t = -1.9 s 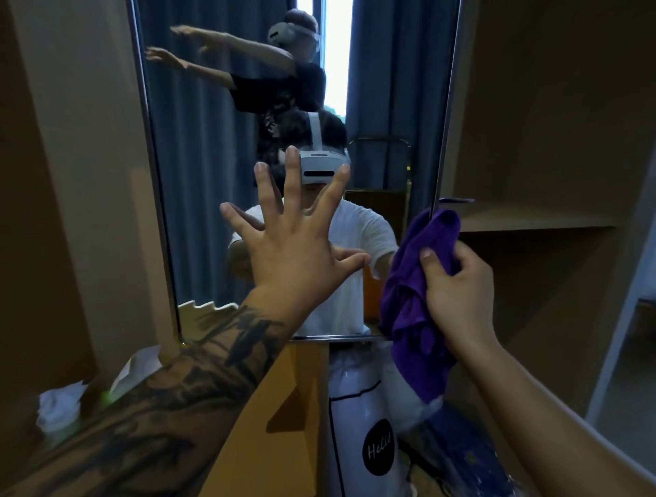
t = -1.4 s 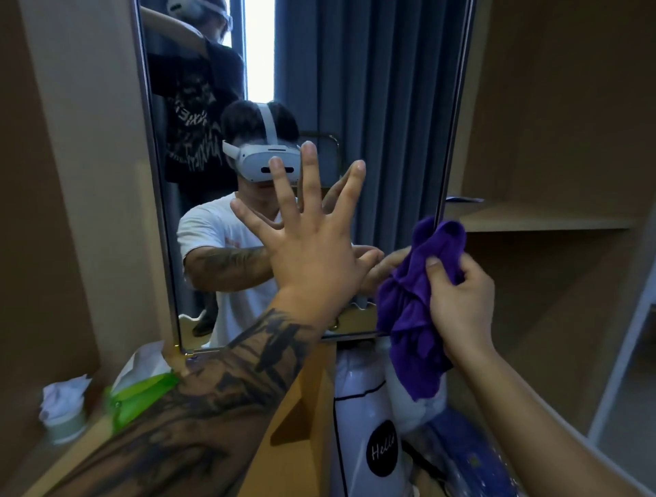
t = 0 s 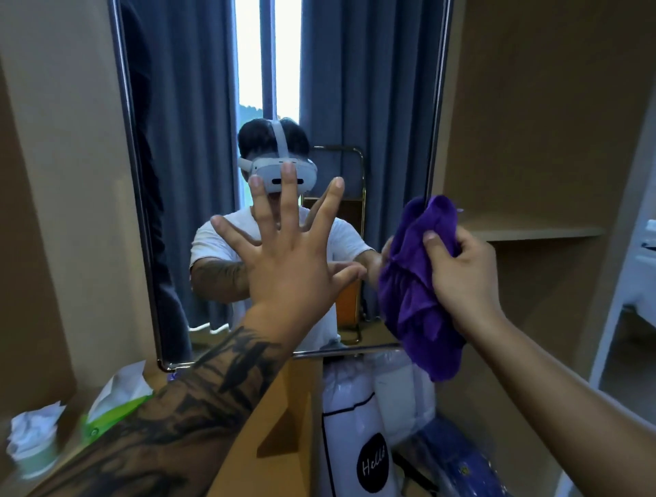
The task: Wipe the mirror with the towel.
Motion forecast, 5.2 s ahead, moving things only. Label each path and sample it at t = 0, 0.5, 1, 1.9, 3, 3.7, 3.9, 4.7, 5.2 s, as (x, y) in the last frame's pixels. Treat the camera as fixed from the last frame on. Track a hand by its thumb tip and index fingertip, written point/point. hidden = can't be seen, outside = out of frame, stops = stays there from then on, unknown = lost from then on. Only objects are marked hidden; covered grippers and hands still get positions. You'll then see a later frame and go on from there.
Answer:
purple towel: (420, 287) (433, 228) (433, 218) (421, 232) (430, 175) (433, 193) (429, 185) (441, 120) (448, 45)
left hand: (368, 265)/(331, 177) (368, 264)/(331, 174) (368, 267)/(331, 176) (361, 254)/(331, 176) (383, 156)/(359, 63) (382, 159)/(360, 62) (382, 160)/(362, 60) (376, 49)/outside outside
right hand: (429, 230)/(421, 245) (445, 164)/(438, 178) (446, 152)/(436, 167) (434, 187)/(425, 183) (444, 125)/(434, 121) (445, 134)/(432, 132) (449, 122)/(434, 120) (461, 51)/(445, 53) (455, 30)/outside

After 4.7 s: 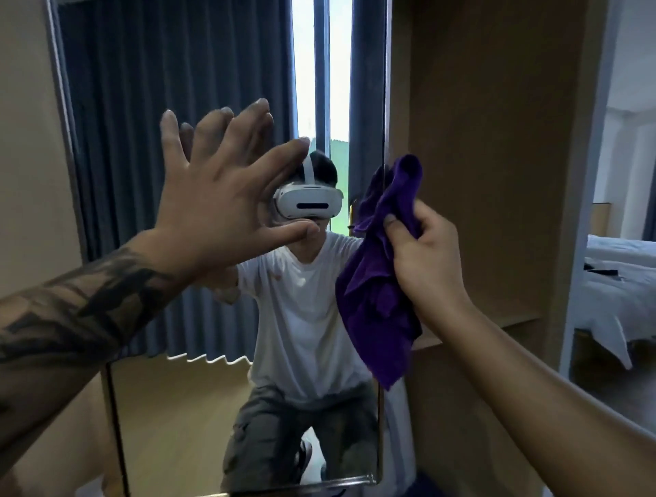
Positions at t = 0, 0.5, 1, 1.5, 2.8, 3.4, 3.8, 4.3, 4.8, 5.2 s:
purple towel: (379, 275) (376, 228) (372, 211) (373, 246) (370, 205) (372, 199) (371, 186) (365, 145) (372, 118) (369, 107)
left hand: (314, 225)/(297, 143) (313, 141)/(301, 49) (326, 139)/(301, 61) (323, 139)/(300, 63) (327, 132)/(301, 57) (329, 128)/(300, 51) (329, 130)/(301, 50) (330, 138)/(301, 66) (327, 137)/(301, 71) (327, 137)/(300, 74)
right hand: (391, 217)/(377, 218) (384, 199)/(370, 176) (375, 208)/(362, 175) (384, 239)/(362, 215) (381, 211)/(363, 182) (376, 198)/(359, 176) (379, 186)/(359, 159) (377, 149)/(362, 125) (385, 106)/(360, 94) (383, 89)/(366, 85)

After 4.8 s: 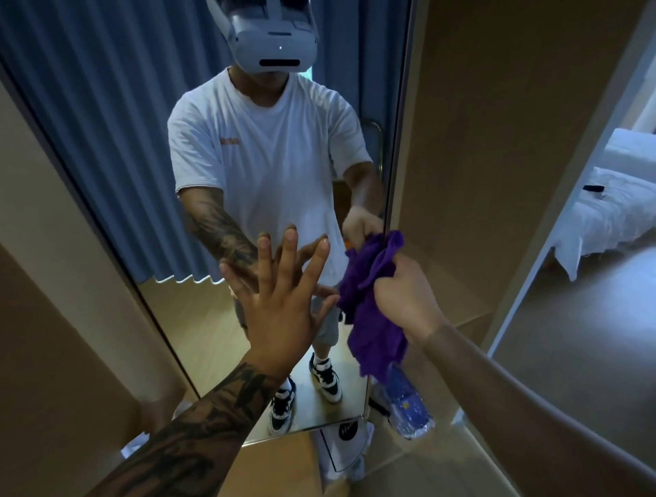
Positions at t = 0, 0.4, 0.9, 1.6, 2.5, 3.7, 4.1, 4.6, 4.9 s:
purple towel: (371, 305) (370, 287) (367, 255) (376, 237) (373, 266) (372, 332) (374, 240) stops
left hand: (337, 291)/(315, 240) (337, 289)/(314, 239) (334, 291)/(313, 239) (325, 292)/(313, 241) (319, 207)/(305, 134) (335, 209)/(310, 135) stops
right hand: (382, 288)/(363, 271) (381, 269)/(368, 252) (383, 238)/(370, 215) (387, 221)/(375, 189) (385, 246)/(368, 219) (382, 320)/(366, 306) (395, 219)/(378, 203) (394, 223)/(376, 205) (382, 218)/(371, 198)

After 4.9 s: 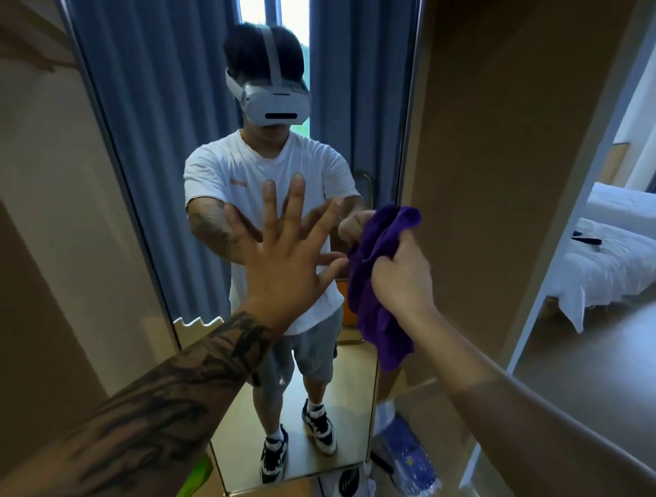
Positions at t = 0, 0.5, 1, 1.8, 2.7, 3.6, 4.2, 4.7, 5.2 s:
purple towel: (379, 283) (386, 229) (392, 224) (408, 148) (403, 167) (417, 170) (407, 123) (411, 109) (408, 168)
left hand: (348, 253)/(329, 194) (331, 222)/(321, 172) (366, 145)/(352, 76) (359, 149)/(351, 77) stops
right hand: (386, 263)/(377, 246) (400, 195)/(386, 177) (401, 187)/(389, 173) (415, 106)/(401, 88) (407, 122)/(399, 108) (412, 120)/(402, 110) (408, 69)/(405, 52) (410, 51)/(409, 27) (396, 118)/(394, 89)

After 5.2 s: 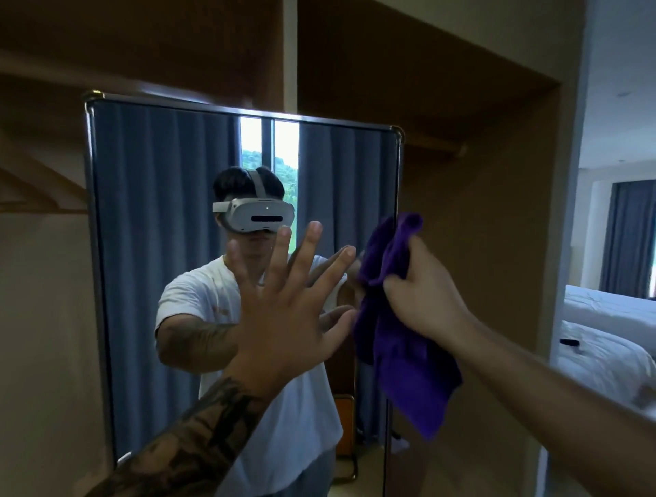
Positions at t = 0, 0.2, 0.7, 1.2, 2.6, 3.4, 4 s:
purple towel: (402, 324) (399, 290) (402, 229) (403, 234) (401, 286) (399, 242) (402, 233)
left hand: (350, 305)/(340, 244) (349, 303)/(341, 244) (347, 302)/(340, 243) (340, 289)/(336, 245) (312, 149)/(298, 97) (309, 151)/(293, 101) (312, 157)/(295, 100)
right hand: (386, 277)/(383, 254) (387, 245)/(386, 223) (391, 185)/(393, 149) (387, 190)/(394, 150) (392, 237)/(384, 216) (383, 184)/(393, 153) (386, 184)/(393, 147)

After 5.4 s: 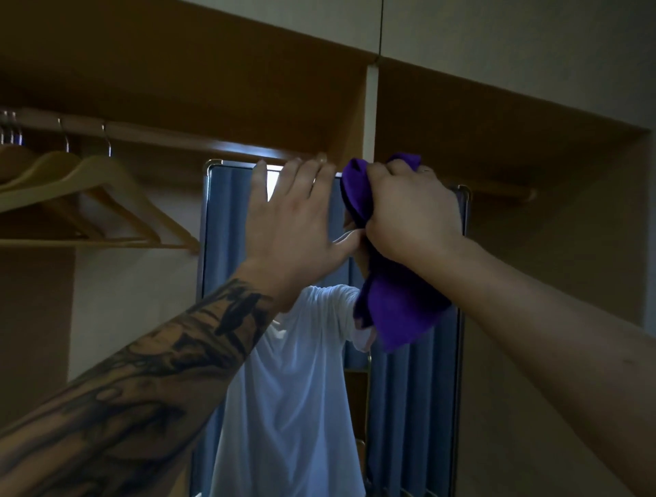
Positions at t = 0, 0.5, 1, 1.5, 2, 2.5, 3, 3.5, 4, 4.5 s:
purple towel: (396, 262) (391, 255) (415, 246) (430, 245) (408, 249) (384, 239) (316, 229) (413, 258) (306, 252) (401, 258)
left hand: (366, 224)/(329, 160) (367, 221)/(329, 162) (369, 225)/(331, 163) (370, 226)/(333, 159) (360, 229)/(337, 157) (216, 238)/(203, 201) (206, 253)/(215, 221) (208, 249)/(214, 222) (205, 265)/(202, 237) (200, 259)/(201, 230)
right hand: (365, 215)/(371, 166) (370, 220)/(376, 167) (401, 207)/(403, 175) (422, 206)/(424, 184) (394, 219)/(400, 169) (332, 210)/(360, 179) (274, 249)/(256, 205) (382, 222)/(406, 191) (268, 279)/(249, 231) (355, 242)/(377, 200)

